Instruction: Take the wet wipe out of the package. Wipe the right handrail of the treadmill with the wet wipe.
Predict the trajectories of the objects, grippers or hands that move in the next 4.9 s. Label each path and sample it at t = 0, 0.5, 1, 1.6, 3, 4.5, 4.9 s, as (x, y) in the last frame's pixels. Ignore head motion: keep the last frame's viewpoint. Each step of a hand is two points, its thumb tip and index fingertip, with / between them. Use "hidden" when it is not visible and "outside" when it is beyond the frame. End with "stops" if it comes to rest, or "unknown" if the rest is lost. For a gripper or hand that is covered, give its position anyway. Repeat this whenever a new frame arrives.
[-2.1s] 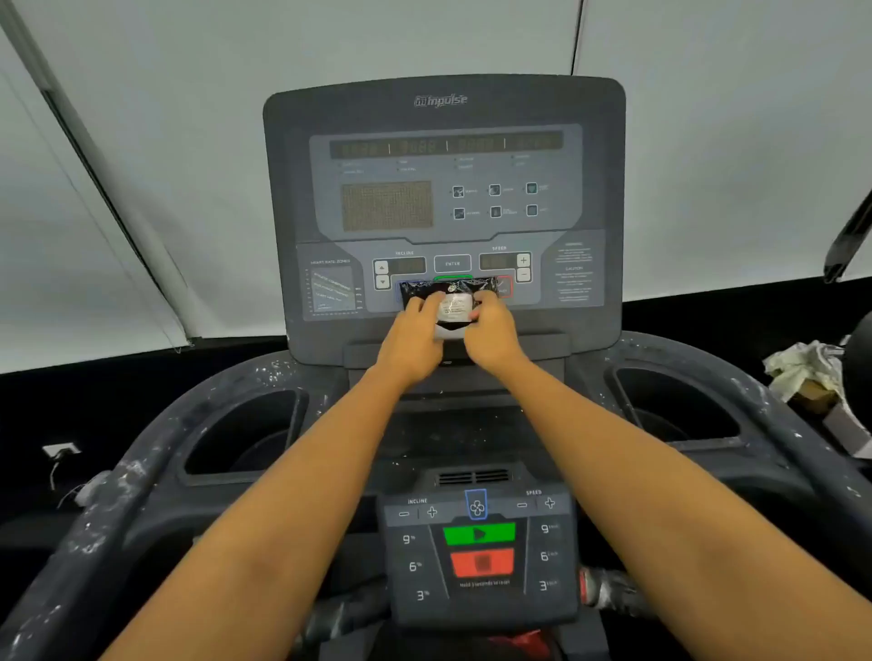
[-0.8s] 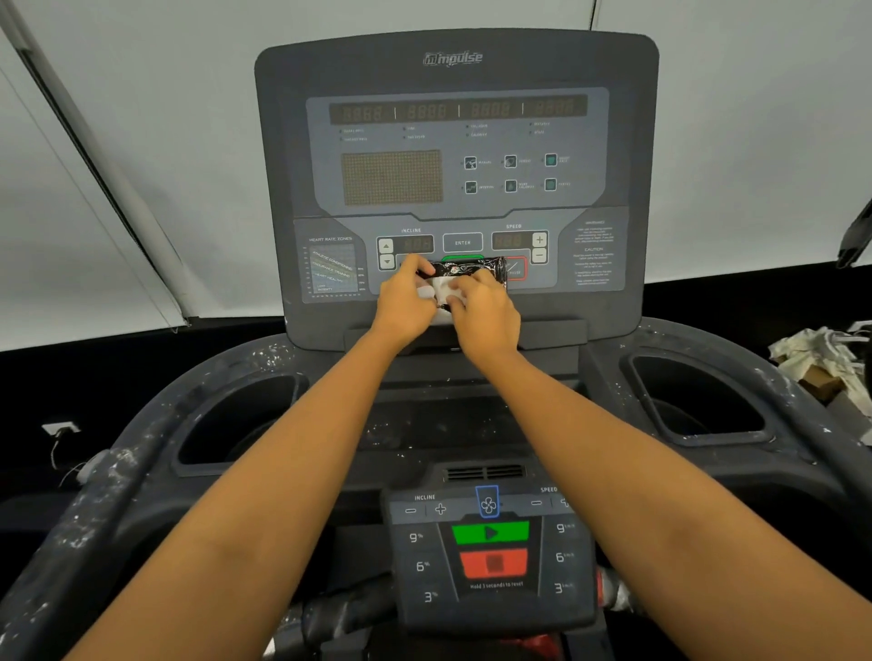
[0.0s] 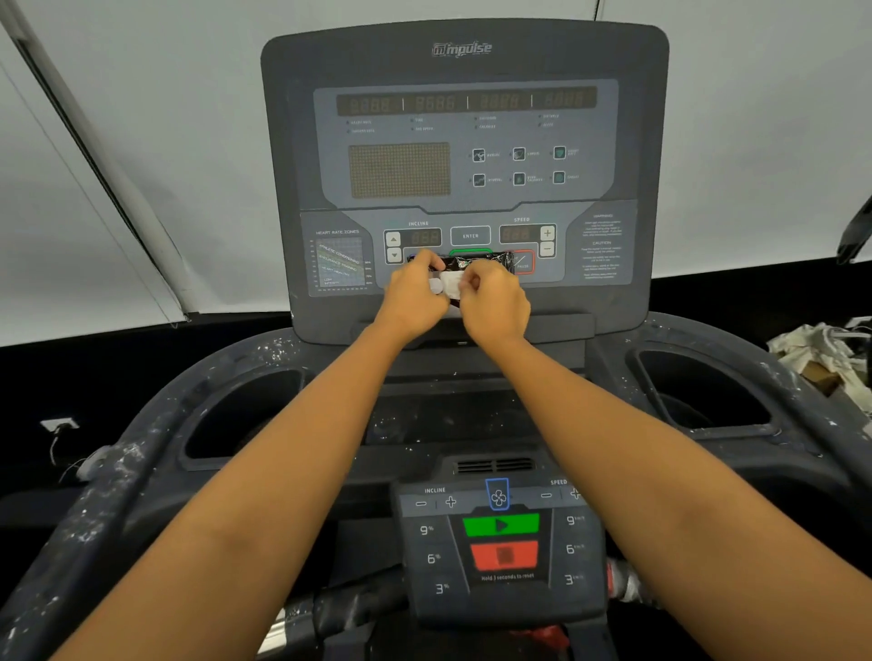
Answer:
black and white wet wipe package: (459, 279) (466, 282) (480, 279) (490, 283) (502, 311) (864, 630) (864, 630)
white wet wipe: (451, 284) (457, 284) (498, 285) (506, 323) (516, 320) outside outside
left hand: (441, 300)/(442, 272) (470, 300)/(450, 263) (463, 306)/(444, 265) (448, 287)/(459, 269) (509, 286)/(514, 288) outside outside
right hand: (472, 279)/(468, 281) (475, 293)/(467, 290) (521, 271)/(509, 267) (482, 274)/(507, 292) (530, 296)/(517, 276) outside outside

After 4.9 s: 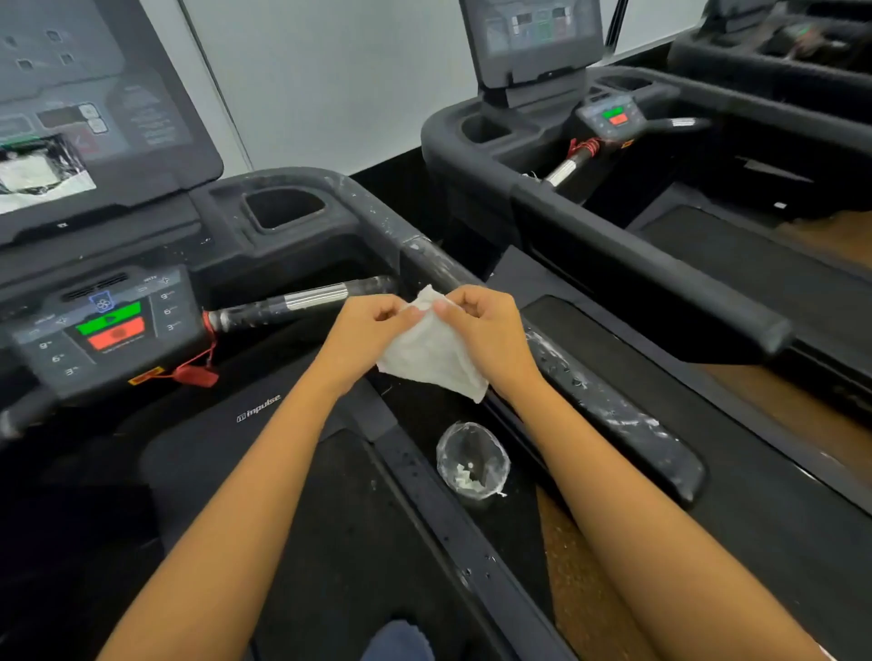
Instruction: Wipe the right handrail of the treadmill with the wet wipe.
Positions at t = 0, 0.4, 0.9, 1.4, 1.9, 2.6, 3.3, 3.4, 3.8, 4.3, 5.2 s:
white wet wipe: (431, 349) (475, 347) (610, 426) (648, 442) (632, 417) (621, 414) (580, 374) (562, 357) (512, 321) (508, 313) (496, 308)
left hand: (421, 306)/(423, 323) (460, 295)/(468, 304) (595, 387)/(590, 364) (544, 337)/(551, 321) (526, 325)/(531, 307) (520, 322)/(530, 304) (485, 289)/(488, 273) (477, 283)/(480, 265) (452, 261)/(453, 243) (449, 264)/(453, 248) (438, 251)/(446, 238)
right hand: (437, 301)/(436, 318) (489, 319)/(510, 344) (653, 406)/(688, 382) (609, 398)/(630, 431) (628, 402)/(637, 436) (575, 356)/(579, 382) (515, 344)/(531, 312) (527, 361)/(541, 328) (478, 315)/(492, 284) (470, 305)/(486, 278) (442, 278)/(468, 261)

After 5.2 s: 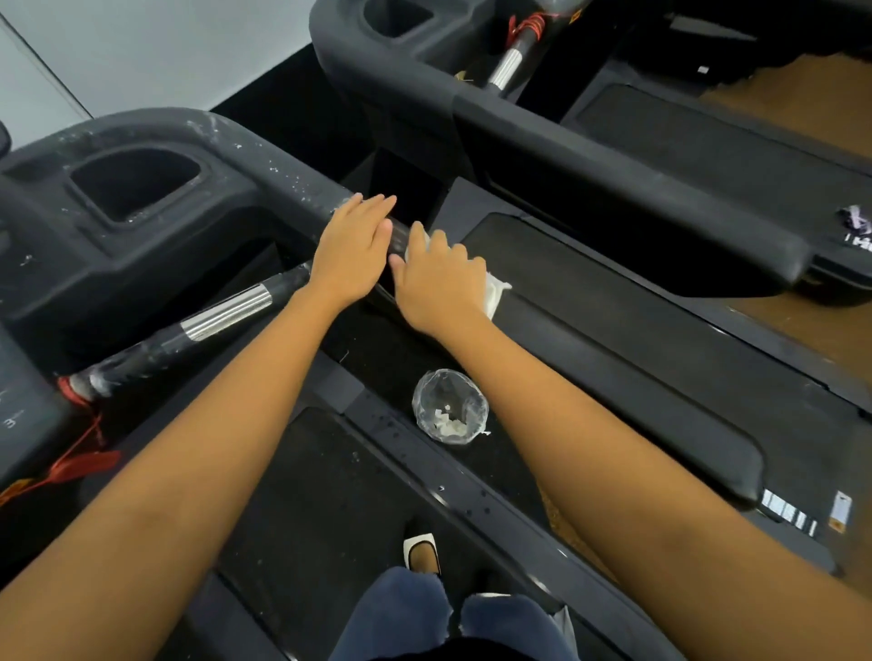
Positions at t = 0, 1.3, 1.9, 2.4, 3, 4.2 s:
white wet wipe: (474, 284) (388, 230) (363, 221) (389, 231) (386, 230) (407, 304)
left hand: (382, 218)/(388, 195) (313, 194)/(316, 170) (313, 193)/(313, 174) (323, 199)/(314, 178) (333, 261)/(353, 251) (424, 284)/(406, 302)
right hand: (398, 258)/(425, 225) (333, 257)/(353, 203) (333, 232)/(346, 182) (348, 245)/(367, 194) (349, 286)/(317, 214) (411, 265)/(405, 221)

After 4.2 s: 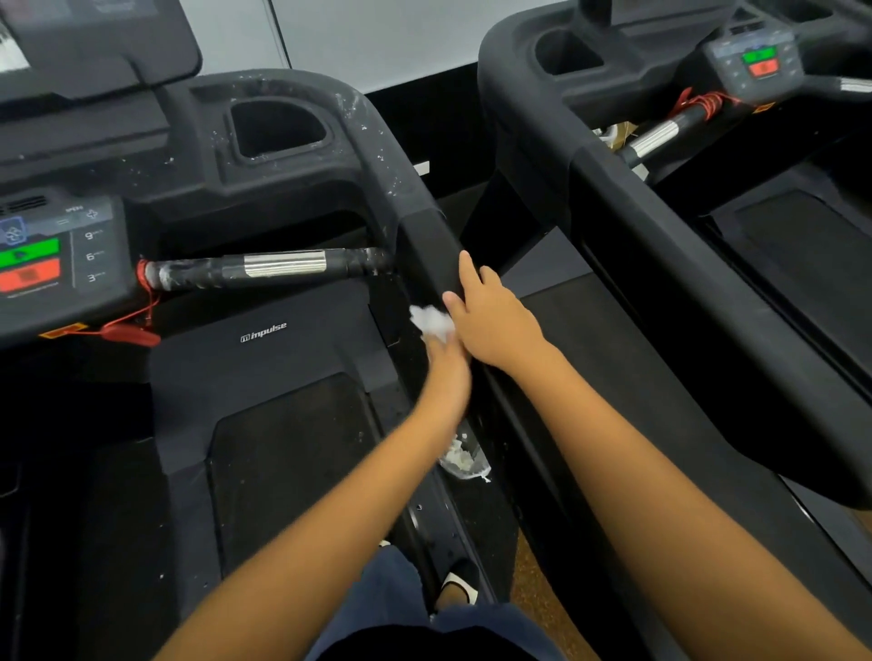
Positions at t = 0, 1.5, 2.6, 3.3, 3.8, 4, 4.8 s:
white wet wipe: (433, 324) (450, 363) (462, 392) (506, 470) (486, 433) (520, 507) (486, 449)
left hand: (452, 313)/(438, 322) (486, 380)/(500, 380) (466, 371)/(503, 387) (526, 481)/(573, 509) (511, 434)/(540, 470) (546, 508)/(572, 489) (499, 452)/(540, 463)
right hand: (449, 291)/(466, 248) (475, 339)/(497, 294) (508, 453)/(518, 377) (554, 437)/(536, 391) (542, 446)/(533, 385) stops

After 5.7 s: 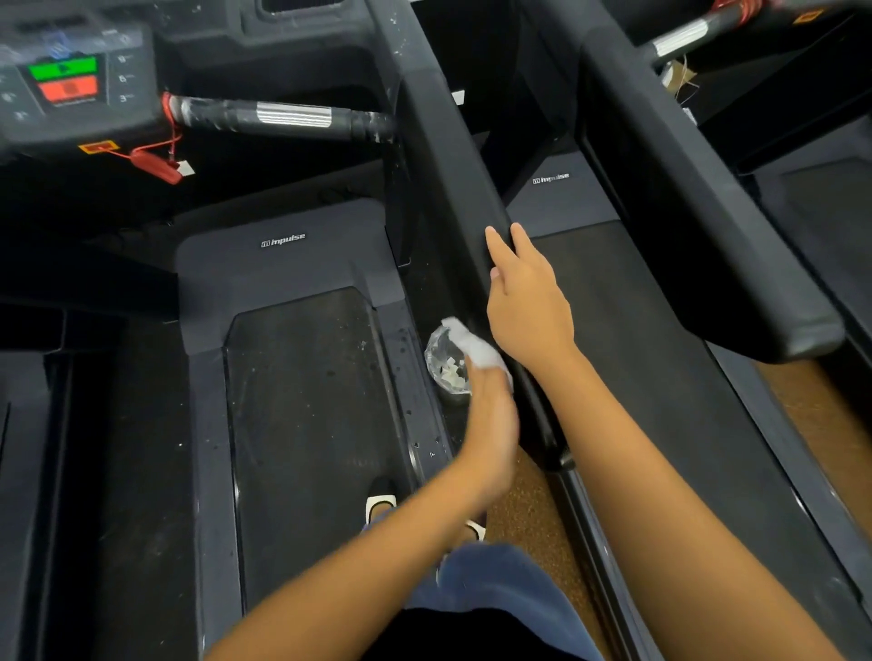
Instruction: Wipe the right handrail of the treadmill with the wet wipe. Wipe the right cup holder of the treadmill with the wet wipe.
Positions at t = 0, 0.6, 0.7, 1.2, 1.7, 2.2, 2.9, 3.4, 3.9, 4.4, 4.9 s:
white wet wipe: (477, 349) (457, 250) (439, 184) (436, 192) (424, 140) (419, 63) (409, 72) (395, 46) (388, 19) (382, 11) outside
left hand: (490, 323)/(502, 328) (471, 259)/(447, 237) (444, 173)/(419, 172) (453, 190)/(434, 188) (464, 146)/(409, 135) (425, 55)/(436, 45) (356, 25)/outside (349, 14)/outside (331, 11)/(326, 25) outside/(328, 33) outside/(328, 33)
right hand: (500, 267)/(495, 223) (515, 242)/(504, 208) (510, 232)/(497, 199) (475, 157)/(477, 134) (463, 127)/(475, 113) (442, 60)/(472, 33) (399, 73)/(443, 56) (386, 55)/(429, 29) (377, 24)/(422, 11) (374, 14)/outside outside

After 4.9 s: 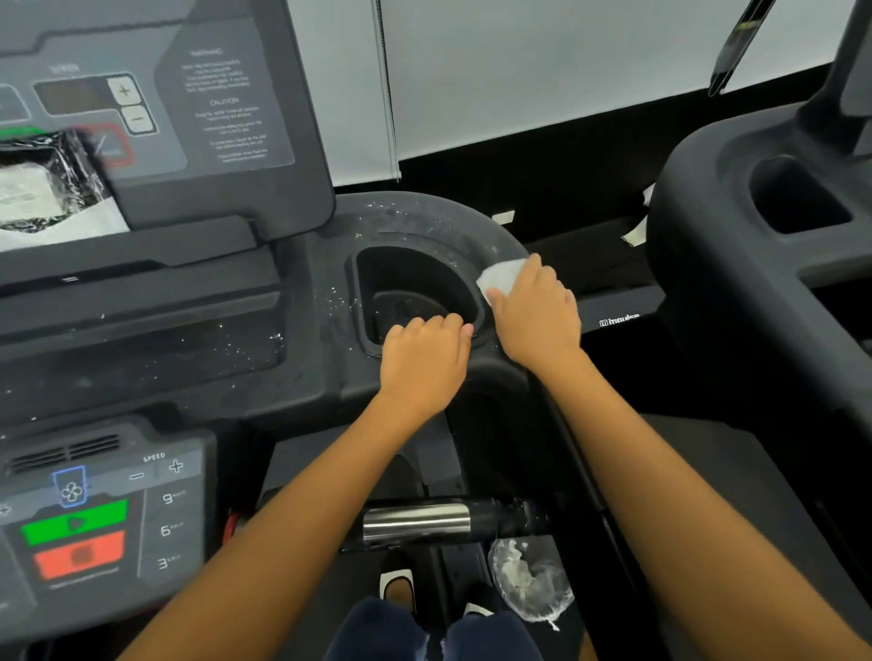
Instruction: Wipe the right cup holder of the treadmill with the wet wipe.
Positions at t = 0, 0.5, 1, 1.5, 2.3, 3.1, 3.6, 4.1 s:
white wet wipe: (503, 279) (466, 227) (441, 224) (374, 206) (402, 192) (325, 246) (358, 238) hidden
left hand: (463, 323)/(447, 346) (424, 317)/(420, 299) (345, 323)/(305, 282) (347, 323)/(305, 280) (347, 326)/(304, 282) (322, 312)/(288, 285) (311, 307)/(291, 286) (320, 323)/(294, 282)
right hand: (496, 287)/(542, 260) (459, 237)/(491, 215) (437, 240)/(473, 208) (365, 218)/(386, 183) (386, 204)/(422, 197) (332, 254)/(343, 260) (368, 240)/(382, 265) (384, 318)/(384, 318)

